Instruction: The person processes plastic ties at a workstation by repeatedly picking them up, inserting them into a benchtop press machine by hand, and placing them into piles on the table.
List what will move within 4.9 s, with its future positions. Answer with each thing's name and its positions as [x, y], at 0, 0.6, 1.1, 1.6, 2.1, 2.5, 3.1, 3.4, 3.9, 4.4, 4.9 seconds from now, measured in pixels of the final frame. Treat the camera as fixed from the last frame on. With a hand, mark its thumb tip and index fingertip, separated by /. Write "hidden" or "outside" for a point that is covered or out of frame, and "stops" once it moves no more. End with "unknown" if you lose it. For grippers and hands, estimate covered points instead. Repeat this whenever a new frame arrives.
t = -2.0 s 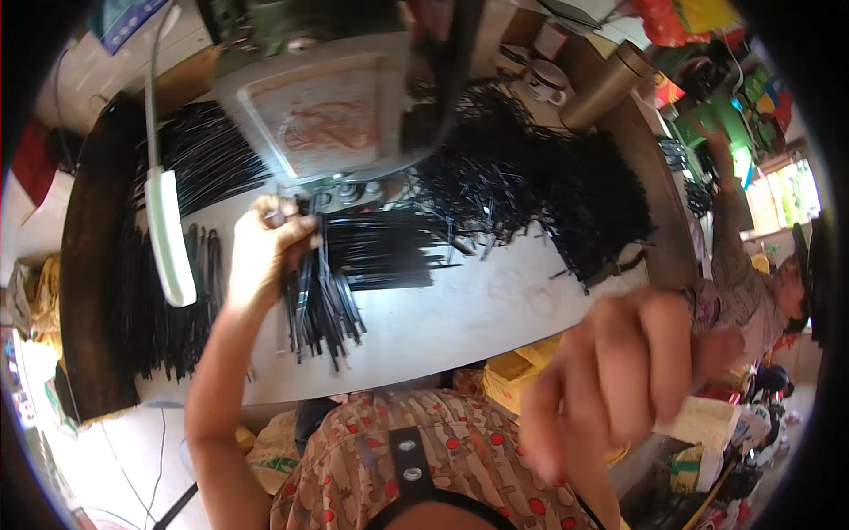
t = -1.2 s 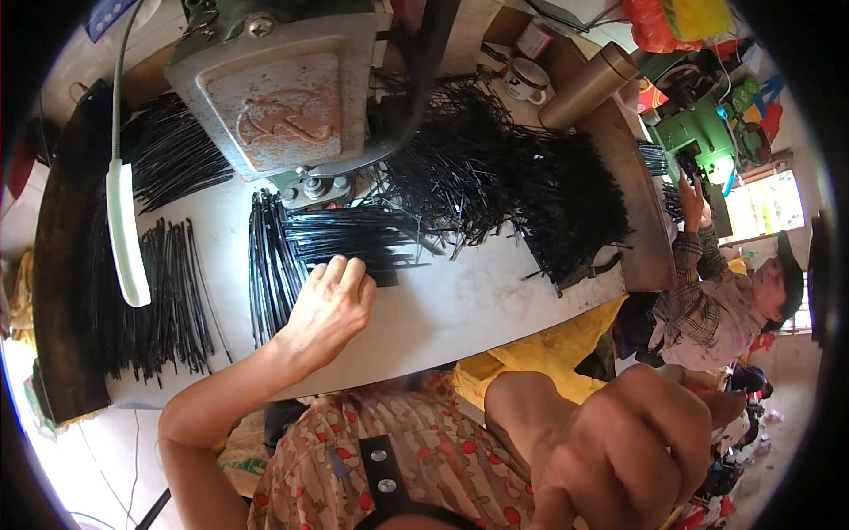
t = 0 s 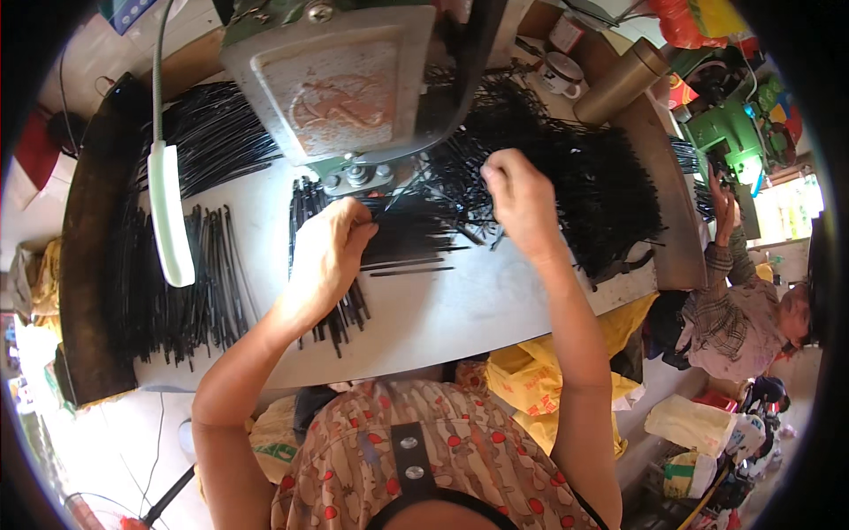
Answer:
short black plastic tie: [394, 197] [369, 204] [320, 209] [330, 194] [340, 184] [343, 181] [394, 211] [396, 191] [399, 169] [395, 173] [391, 178]
small black connecting strip: [486, 179] [404, 186] [379, 182] [365, 178] [366, 174] [367, 176] [384, 176] [412, 167] hidden hidden hidden
long black plastic tie: hidden hidden hidden hidden hidden hidden [292, 285] [275, 301] [333, 195] [340, 185] [342, 181]
left hand: [372, 228]/[366, 224] [363, 223]/[354, 226] [305, 221]/[309, 205] [321, 219]/[325, 200] [329, 207]/[333, 188] [331, 201]/[334, 179] [289, 228]/[279, 225] [282, 232]/[274, 231] [330, 209]/[328, 197] [332, 195]/[332, 181] [335, 196]/[335, 178]
right hand: [491, 170]/[492, 169] [405, 194]/[400, 198] [387, 197]/[382, 195] [381, 187]/[374, 193] [380, 183]/[372, 188] [378, 183]/[371, 189] [387, 175]/[381, 191] [417, 167]/[412, 178] [408, 163]/[398, 166] [401, 160]/[388, 158] [401, 161]/[390, 158]

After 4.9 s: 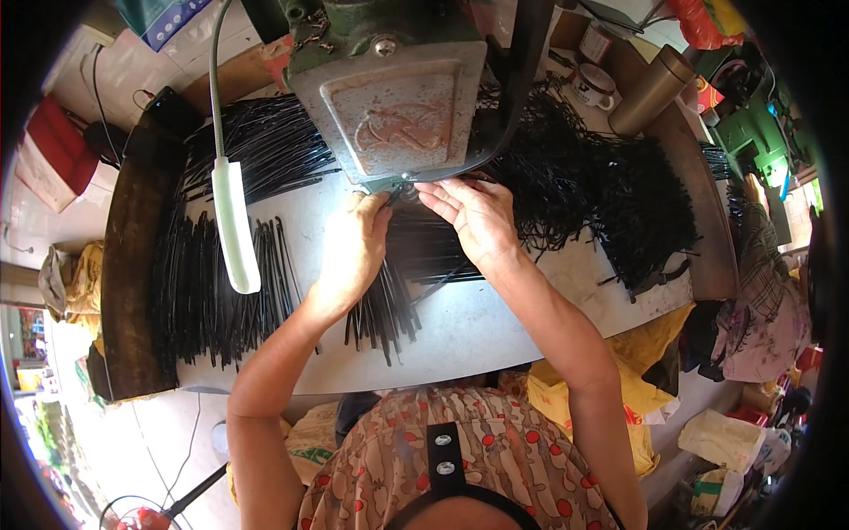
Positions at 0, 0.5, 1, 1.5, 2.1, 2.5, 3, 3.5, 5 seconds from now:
short black plastic tie: [441, 193] [437, 198] [422, 242] [431, 236] [434, 189] [406, 180] [406, 187] [412, 244] [381, 212]
small black connecting strip: hidden hidden [441, 206] [463, 199] [483, 182] hidden hidden hidden hidden
long black plastic tie: [393, 196] [357, 258] [411, 258] [416, 250] [383, 196] [360, 189] [372, 190] [417, 224] [393, 266]
left hand: [386, 211]/[386, 193] [366, 245]/[365, 254] [415, 263]/[408, 269] [424, 259]/[413, 264] [410, 255]/[411, 207] [381, 182]/[391, 199] [383, 181]/[392, 194] [381, 207]/[383, 208] [396, 230]/[397, 194]
right hand: [449, 177]/[438, 174] [447, 208]/[453, 217] [435, 216]/[428, 222] [456, 206]/[447, 212] [470, 180]/[458, 181] [466, 168]/[452, 165] [473, 187]/[460, 190] [626, 203]/[626, 191] [425, 192]/[419, 204]

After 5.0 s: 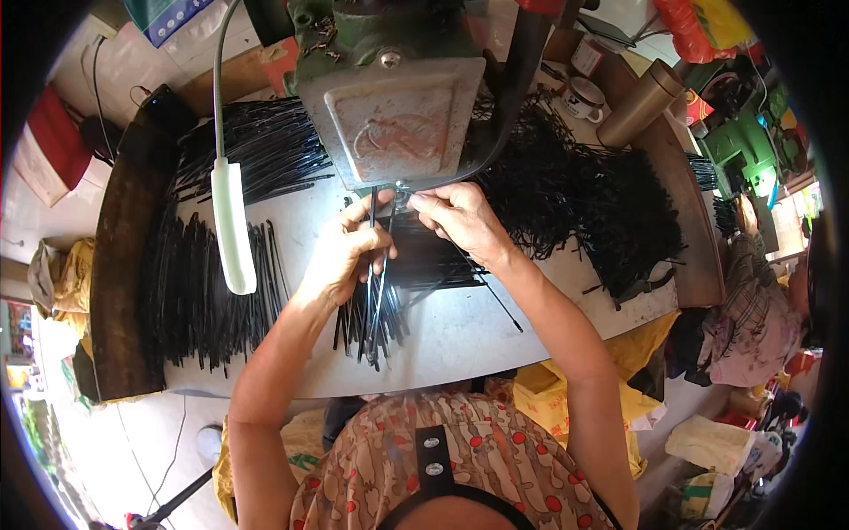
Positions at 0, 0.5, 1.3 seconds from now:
thin black rod: [475, 274] [474, 272] [450, 288]
left hand: [387, 236]/[388, 201] [391, 236]/[391, 198] [393, 227]/[376, 218]

